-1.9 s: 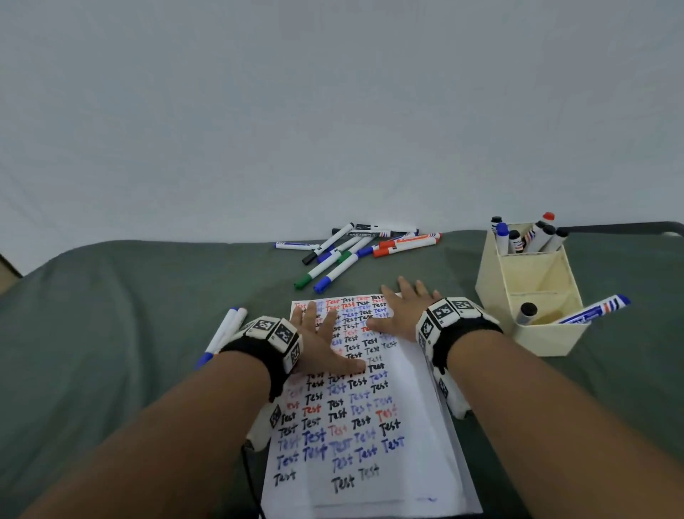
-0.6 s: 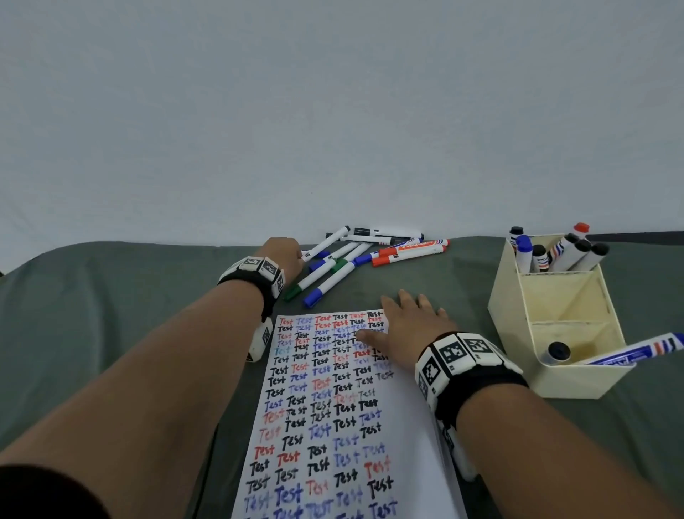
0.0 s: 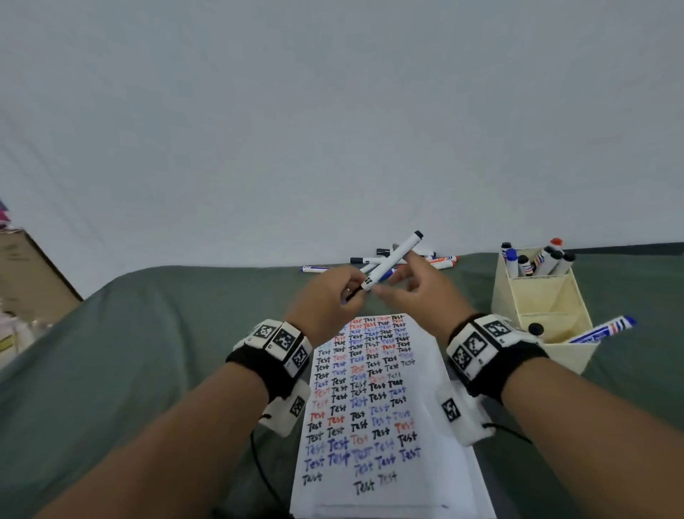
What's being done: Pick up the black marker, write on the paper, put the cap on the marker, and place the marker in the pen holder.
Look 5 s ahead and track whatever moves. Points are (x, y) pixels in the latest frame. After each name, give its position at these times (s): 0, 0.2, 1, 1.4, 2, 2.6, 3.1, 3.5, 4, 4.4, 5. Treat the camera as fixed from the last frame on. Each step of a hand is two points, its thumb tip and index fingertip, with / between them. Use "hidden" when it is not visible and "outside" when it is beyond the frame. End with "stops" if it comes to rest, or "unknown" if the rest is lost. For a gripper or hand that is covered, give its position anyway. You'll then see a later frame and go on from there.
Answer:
black marker with printed label: (388, 263) (410, 257) (437, 279) (445, 309) (449, 330) (447, 335) (444, 337) (446, 336) (448, 336) (451, 336) (455, 335)
black marker cap: (352, 293) hidden hidden hidden hidden (297, 350) stops
left hand: (360, 293)/(364, 285) (374, 282)/(386, 280) (316, 332)/(310, 320) (298, 347)/(303, 336) (347, 347)/(336, 320) (393, 417)/(380, 348) stops
right hand: (372, 283)/(386, 259) (393, 259)/(395, 259) (427, 269)/(429, 281) (433, 301)/(435, 310) (424, 338)/(434, 329) (420, 346)/(429, 347) (418, 349)/(426, 351) (420, 347)/(427, 348) (423, 348)/(431, 348) (427, 347)/(435, 348) (429, 346)/(438, 348)

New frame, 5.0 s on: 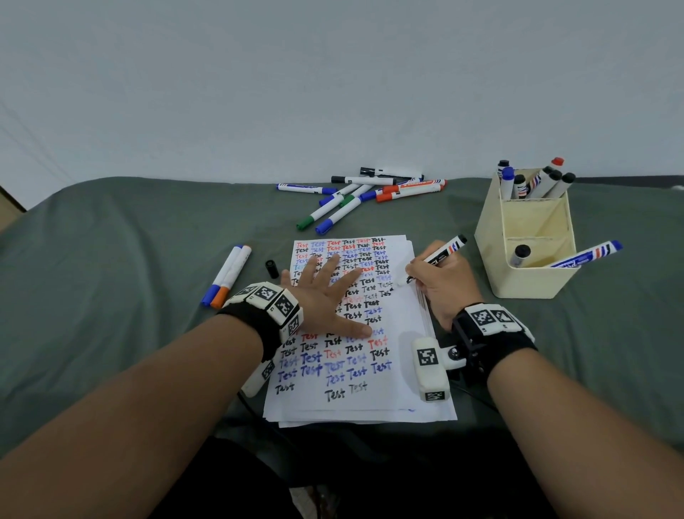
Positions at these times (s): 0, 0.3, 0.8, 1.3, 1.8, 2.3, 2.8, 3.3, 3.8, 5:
black marker with printed label: (437, 257) (436, 258) (442, 257) (434, 256) (396, 223) (398, 56) (394, 20) outside (526, 74) (516, 215)
black marker cap: (271, 269) (271, 269) (271, 269) (271, 269) (285, 211) (306, 117) (320, 51) outside (467, 120) hidden
left hand: (370, 335)/(359, 271) (370, 335)/(359, 271) (369, 335)/(359, 271) (356, 298)/(345, 257) (272, 266)/(277, 262) (288, 119)/(294, 114) (297, 64)/(302, 51) outside (387, 226)/(364, 209) (385, 298)/(353, 250)
right hand: (410, 268)/(419, 270) (409, 271)/(420, 271) (414, 267)/(423, 267) (407, 260)/(411, 258) (385, 227)/(378, 216) (387, 60)/(399, 63) (385, 21)/(410, 23) outside (515, 81)/(521, 77) (496, 152)/(508, 156)

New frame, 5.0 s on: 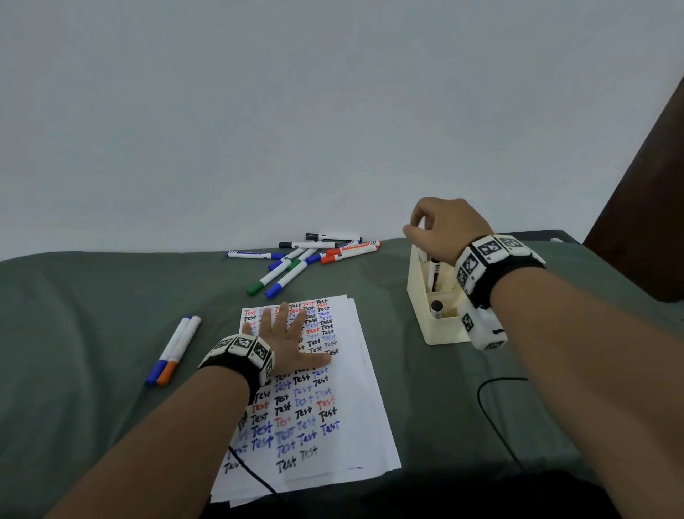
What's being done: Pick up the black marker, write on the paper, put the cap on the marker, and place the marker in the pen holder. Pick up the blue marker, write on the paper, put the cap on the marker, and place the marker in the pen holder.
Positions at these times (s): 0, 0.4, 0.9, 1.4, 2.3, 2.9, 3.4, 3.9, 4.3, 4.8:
plain white blue marker: (287, 278) (287, 278) (287, 278) (287, 278) (310, 290) (332, 288) (326, 298) (332, 296) (350, 291) (364, 320)
blue marker cap: (274, 290) (274, 290) (274, 290) (274, 290) (286, 292) (269, 301) (252, 310) (221, 336) (219, 339) (216, 342)
left hand: (331, 356)/(301, 311) (329, 357)/(301, 311) (326, 353)/(301, 312) (287, 296)/(275, 287) (281, 294)/(293, 292) (318, 289)/(313, 293) (270, 306)/(264, 294) (217, 338)/(226, 335) (242, 331)/(234, 316) (316, 398)/(305, 332)
right hand: (406, 228)/(416, 230) (333, 290)/(334, 264) (328, 322)/(348, 291) (324, 324)/(344, 287) (323, 302)/(321, 261) (324, 296)/(331, 292) (326, 309)/(329, 300) (327, 313)/(319, 295) (351, 275)/(345, 288) (339, 330)/(352, 324)

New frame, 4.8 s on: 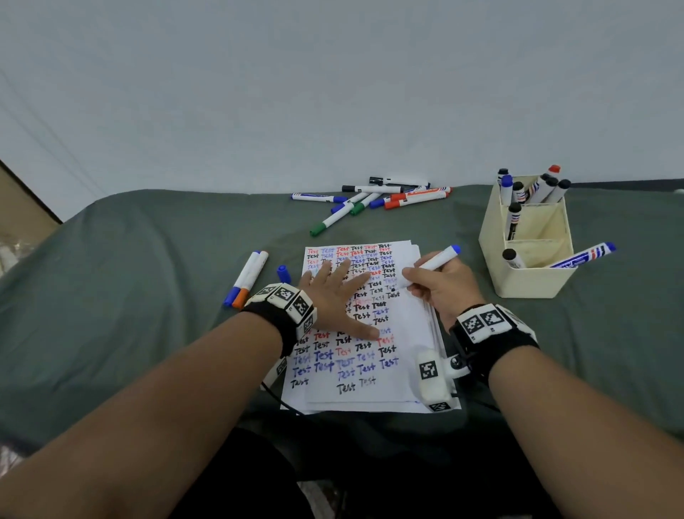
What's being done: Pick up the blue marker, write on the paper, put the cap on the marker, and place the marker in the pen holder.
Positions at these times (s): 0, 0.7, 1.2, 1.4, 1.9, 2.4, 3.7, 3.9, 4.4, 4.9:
blue marker cap: (283, 274) (283, 274) (283, 274) (283, 274) (283, 274) (283, 274) (283, 274) (283, 274) (293, 265) (302, 257)
left hand: (376, 335)/(366, 274) (379, 335)/(368, 273) (379, 336)/(367, 273) (379, 336)/(367, 274) (379, 336)/(367, 274) (380, 336)/(367, 274) (379, 335)/(367, 274) (378, 336)/(367, 273) (331, 278)/(323, 254) (310, 262)/(304, 262)
right hand: (403, 273)/(417, 268) (394, 285)/(404, 286) (393, 280)/(403, 282) (394, 280)/(404, 282) (398, 280)/(409, 279) (403, 279)/(411, 278) (403, 282)/(412, 281) (406, 281)/(415, 278) (407, 272)/(415, 271) (420, 268)/(423, 263)

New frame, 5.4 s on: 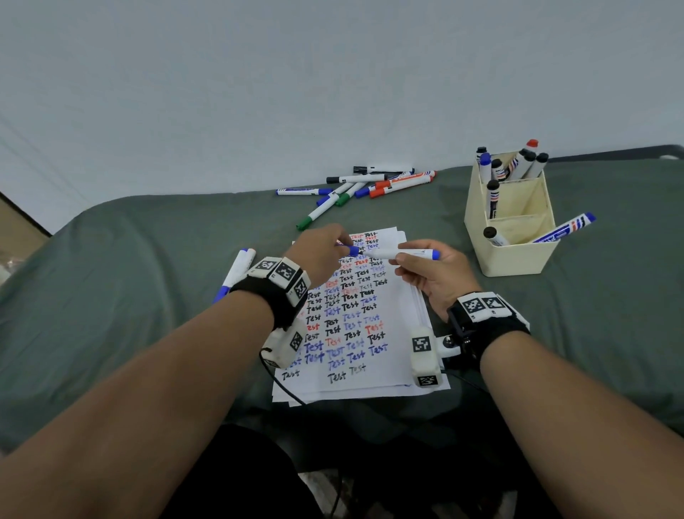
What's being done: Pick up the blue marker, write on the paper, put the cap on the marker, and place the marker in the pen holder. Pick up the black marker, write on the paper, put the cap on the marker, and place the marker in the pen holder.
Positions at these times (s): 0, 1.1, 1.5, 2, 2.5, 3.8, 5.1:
plain white blue marker: (398, 254) (401, 252) (377, 259) (264, 267) (255, 262) (240, 261) hidden
blue marker cap: (354, 251) (367, 248) (346, 269) hidden hidden hidden hidden
left hand: (346, 245)/(349, 245) (361, 247)/(363, 242) (353, 272)/(357, 254) (260, 283)/(266, 257) (247, 277)/(255, 252) (246, 274)/(231, 249) (384, 190)/(377, 174)
right hand: (396, 258)/(401, 248) (395, 258)/(399, 247) (381, 267)/(394, 247) (371, 268)/(378, 254) (390, 281)/(395, 247) (392, 283)/(401, 244) (388, 284)/(401, 244)

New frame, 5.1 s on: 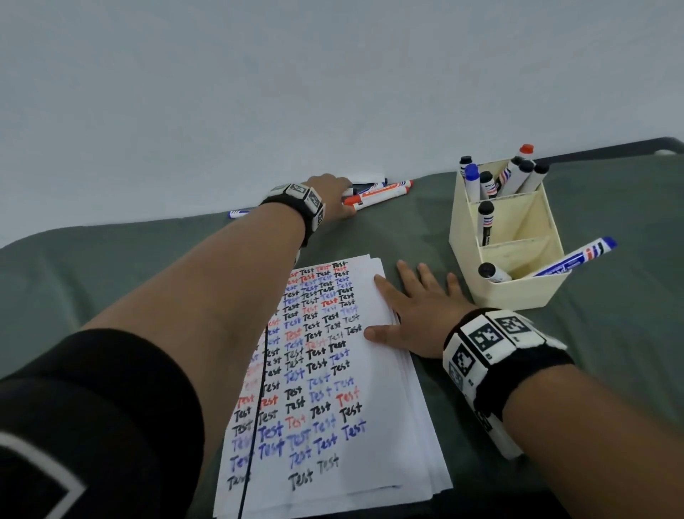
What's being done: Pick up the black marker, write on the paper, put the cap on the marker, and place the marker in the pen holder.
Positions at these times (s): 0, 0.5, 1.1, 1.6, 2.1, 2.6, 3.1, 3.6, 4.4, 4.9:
plain white black marker: (363, 180) (374, 180) (354, 181) (345, 187) (334, 194) (321, 203) (306, 236) (232, 148) (293, 267) (370, 266)
black marker cap: hidden hidden hidden hidden hidden hidden hidden hidden (219, 285) (223, 317)
red marker: (377, 197) (377, 197) (381, 199) (377, 204) (378, 211) (373, 214) stops
left hand: (354, 206)/(345, 188) (370, 201)/(362, 184) (368, 213)/(340, 184) (358, 218)/(341, 197) (348, 216)/(346, 203) (325, 215)/(325, 184) (310, 250)/(320, 221) (216, 177)/(214, 184) (255, 295)/(231, 248) (211, 321)/(225, 308)
right hand: (364, 330)/(378, 275) (364, 331)/(377, 275) (364, 331)/(378, 275) (363, 330)/(377, 274) (364, 329)/(378, 274) (361, 319)/(379, 266) (318, 248)/(312, 223) (267, 128)/(265, 121) (321, 256)/(325, 254) (377, 248)/(385, 255)

